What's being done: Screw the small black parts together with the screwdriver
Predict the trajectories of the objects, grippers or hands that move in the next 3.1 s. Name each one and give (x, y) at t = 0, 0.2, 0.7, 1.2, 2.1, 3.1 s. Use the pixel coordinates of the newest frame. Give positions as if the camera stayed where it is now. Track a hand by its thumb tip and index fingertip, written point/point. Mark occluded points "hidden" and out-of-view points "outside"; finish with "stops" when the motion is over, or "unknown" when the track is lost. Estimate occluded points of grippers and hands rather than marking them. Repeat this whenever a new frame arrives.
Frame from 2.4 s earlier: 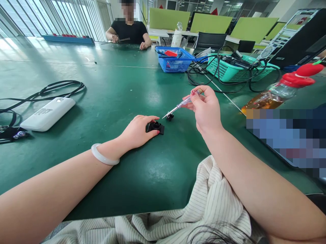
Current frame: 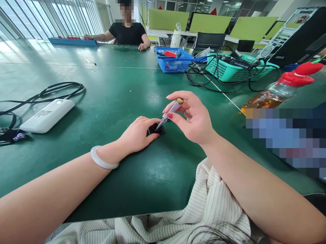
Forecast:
clear-handled screwdriver: (171, 112) (164, 120) (174, 107) (184, 99) (180, 102) (179, 102)
small black and metal insert: (169, 116) (169, 116) (169, 116) (169, 116) (165, 118) (161, 130)
left hand: (158, 135)/(161, 122) (158, 135)/(161, 124) (158, 134)/(161, 123) (152, 122)/(158, 113) (156, 130)/(158, 126) (163, 135)/(164, 127)
right hand: (167, 115)/(165, 101) (163, 121)/(157, 113) (171, 109)/(171, 96) (182, 100)/(184, 84) (181, 102)/(181, 93) (180, 99)/(184, 88)

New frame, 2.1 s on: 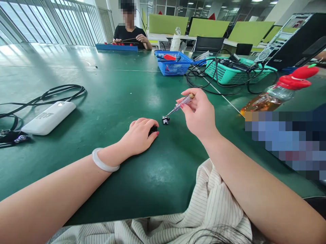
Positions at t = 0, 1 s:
small black and metal insert: (166, 120) (162, 132)
left hand: (157, 132)/(158, 129) (163, 137)/(164, 130)

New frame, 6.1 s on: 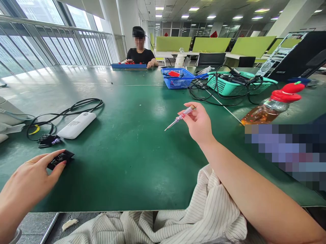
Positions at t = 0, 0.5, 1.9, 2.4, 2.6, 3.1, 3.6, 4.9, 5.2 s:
black plastic housing: (61, 159) hidden (162, 137) stops

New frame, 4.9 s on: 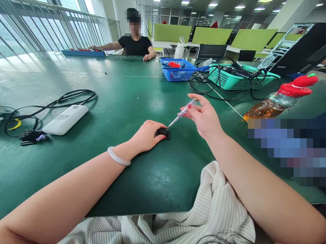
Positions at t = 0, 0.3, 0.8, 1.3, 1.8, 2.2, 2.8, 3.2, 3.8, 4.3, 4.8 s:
right hand: (185, 105)/(187, 96) (188, 108)/(189, 102) (186, 108)/(188, 103) (188, 106)/(190, 99) (186, 106)/(187, 97) (186, 110)/(185, 105) (190, 108)/(190, 102) (189, 107)/(188, 104) (185, 109)/(187, 110) stops

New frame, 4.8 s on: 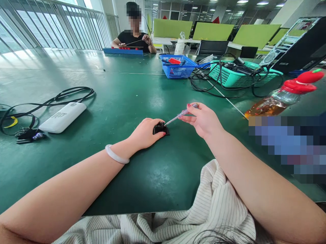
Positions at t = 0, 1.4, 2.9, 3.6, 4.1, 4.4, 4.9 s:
clear-handled screwdriver: (181, 115) (184, 111) (171, 125) (176, 118) (186, 105) (184, 108) (187, 105)
small flat black cap: hidden hidden hidden hidden (154, 114) (146, 121) (142, 125)
left hand: (164, 133)/(165, 125) (164, 136)/(164, 125) (166, 140)/(165, 131) (167, 138)/(165, 127) (151, 119)/(153, 110) (147, 120)/(148, 120) (169, 138)/(164, 121)
right hand: (186, 106)/(190, 108) (187, 103)/(190, 97) (170, 125)/(163, 118) (174, 114)/(172, 104) (191, 99)/(193, 91) (185, 101)/(188, 94) (188, 99)/(192, 92)

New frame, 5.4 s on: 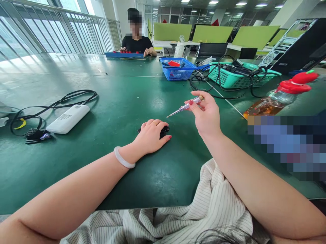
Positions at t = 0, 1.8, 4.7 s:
black plastic housing: (164, 132) (35, 159) hidden

